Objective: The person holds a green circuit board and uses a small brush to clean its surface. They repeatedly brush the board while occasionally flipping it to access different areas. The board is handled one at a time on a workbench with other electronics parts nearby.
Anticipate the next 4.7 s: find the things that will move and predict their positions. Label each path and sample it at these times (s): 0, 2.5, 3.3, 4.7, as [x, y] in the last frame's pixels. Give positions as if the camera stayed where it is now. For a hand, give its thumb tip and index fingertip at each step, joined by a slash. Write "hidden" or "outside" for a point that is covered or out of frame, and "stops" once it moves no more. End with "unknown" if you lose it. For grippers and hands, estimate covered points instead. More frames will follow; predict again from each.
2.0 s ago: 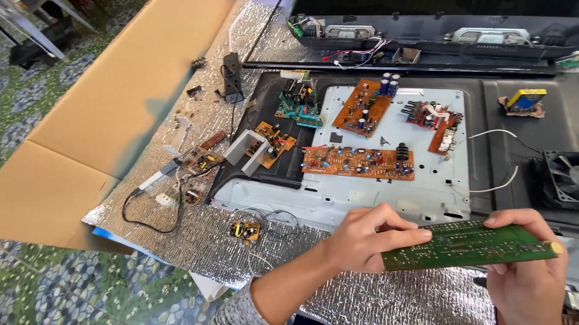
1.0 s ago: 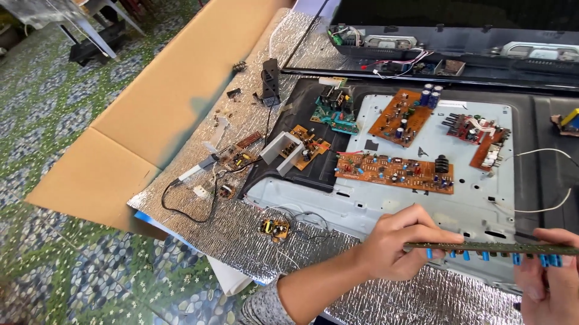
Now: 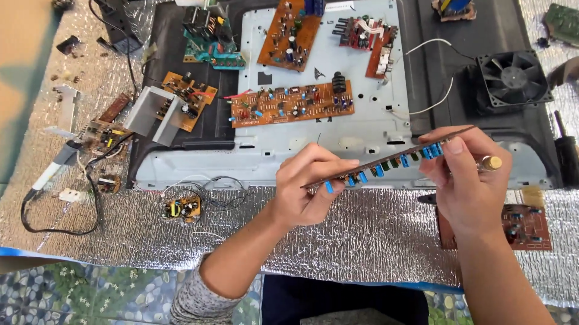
green and brown circuit board with blue capacitors: [389, 161] [366, 108] [384, 135] [372, 158]
slim metal tool with brass end cap: [483, 164] hidden [492, 180] [498, 192]
left hand: [343, 181]/[353, 164] [327, 138]/[333, 145] [319, 156]/[337, 134] [302, 141]/[323, 143]
right hand: [451, 143]/[432, 142] [486, 113]/[500, 78] [462, 141]/[466, 128] [456, 175]/[449, 161]

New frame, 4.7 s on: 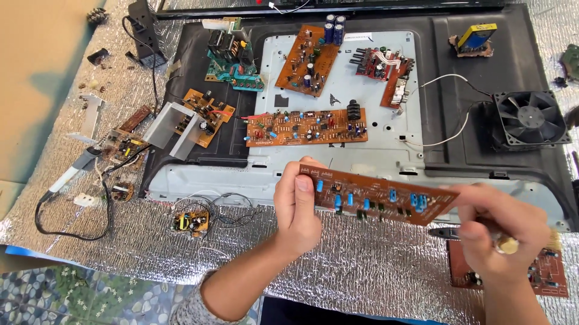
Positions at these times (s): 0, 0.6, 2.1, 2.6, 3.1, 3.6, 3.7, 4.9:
green and brown circuit board with blue capacitors: [375, 195] [395, 182] [403, 193] [394, 178] [401, 203] [389, 221] [397, 223] [399, 225]
slim metal tool with brass end cap: [498, 239] [489, 239] [502, 260] [501, 230] [524, 237] [484, 233] [460, 241] hidden
left hand: [308, 176]/[327, 177] [377, 207]/[363, 158] [340, 170]/[335, 128] [334, 171]/[319, 130] [364, 197]/[358, 189] [374, 218]/[372, 205] [373, 224]/[375, 206] [373, 229]/[377, 208]
right hand: [457, 218]/[451, 202] [452, 202]/[459, 209] [470, 224]/[493, 201] [462, 197]/[473, 165] [493, 194]/[487, 176] [560, 247]/[559, 268] [557, 270]/[541, 271] outside

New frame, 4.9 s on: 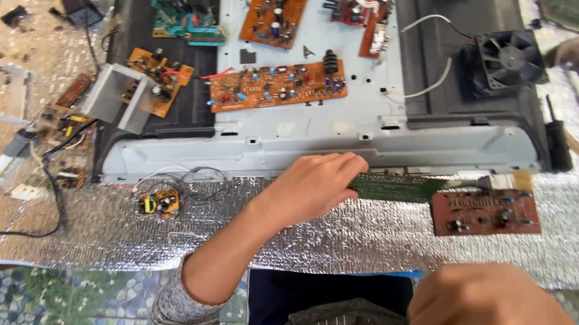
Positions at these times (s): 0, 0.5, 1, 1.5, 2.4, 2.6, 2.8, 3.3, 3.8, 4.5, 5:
green and brown circuit board with blue capacitors: [380, 187] [380, 187] [384, 186] [383, 190] [379, 185] [384, 185] [373, 181] [375, 179] [364, 178] stops
slim metal tool with brass end cap: hidden [436, 303] outside outside outside outside [472, 204] [453, 210] [406, 191] [428, 160] [433, 159]
left hand: [353, 194]/[356, 171] [356, 195]/[358, 173] [356, 195]/[359, 165] [356, 199]/[361, 170] [353, 202]/[357, 168] [353, 198]/[360, 166] [349, 192]/[354, 165] [345, 187]/[351, 164] [342, 189]/[348, 164] [342, 188]/[351, 164] [343, 193]/[349, 165]
right hand: outside outside outside/[464, 293] outside outside outside/[544, 305] [528, 181]/[465, 217] [498, 196]/[448, 218] [431, 176]/[410, 207] [482, 147]/[434, 177] [494, 145]/[439, 173]

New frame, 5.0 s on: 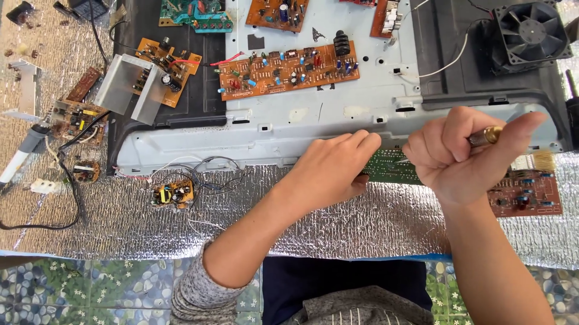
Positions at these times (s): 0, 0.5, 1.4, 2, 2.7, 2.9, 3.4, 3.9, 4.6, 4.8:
slim metal tool with brass end cap: [463, 143] [462, 135] [466, 125] [456, 128] [434, 122] [480, 122] [467, 132] [428, 122] [464, 142] [448, 153]
right hand: [539, 125]/[466, 158] [539, 107]/[466, 146] [551, 102]/[469, 136] [515, 106]/[461, 139] [499, 88]/[446, 130] [549, 101]/[476, 136] [536, 113]/[465, 144] [487, 75]/[440, 118] [523, 121]/[452, 157] [514, 139]/[440, 173]

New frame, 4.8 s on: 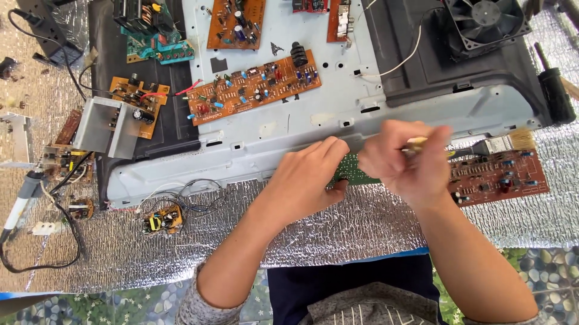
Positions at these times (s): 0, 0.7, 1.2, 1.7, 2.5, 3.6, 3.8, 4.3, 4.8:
slim metal tool with brass end cap: [405, 150] [404, 141] [424, 145] [478, 135] [464, 136] [447, 130] [438, 122] stops
right hand: [459, 130]/[404, 169] [454, 120]/[405, 159] [484, 126]/[422, 159] [542, 130]/[481, 147] [526, 114]/[464, 146] [498, 106]/[443, 137] [484, 88]/[434, 130] [474, 68]/[431, 118] [488, 73]/[437, 120]

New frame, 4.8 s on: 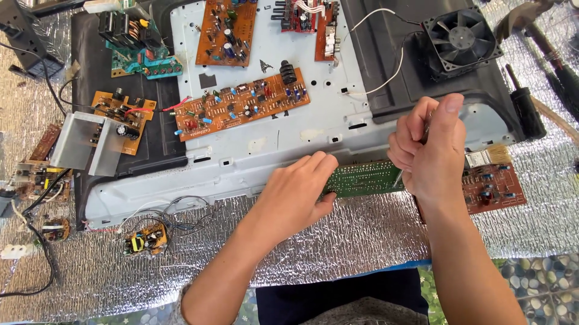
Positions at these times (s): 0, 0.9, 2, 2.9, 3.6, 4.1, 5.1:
slim metal tool with brass end cap: [420, 139] [445, 143] [431, 139] [419, 140] [418, 132] [435, 138] [467, 250]
right hand: [466, 96]/[421, 137] [500, 119]/[442, 148] [479, 96]/[435, 136] [459, 98]/[417, 140] [455, 87]/[418, 131] [485, 98]/[433, 141] [497, 253]/[461, 250]

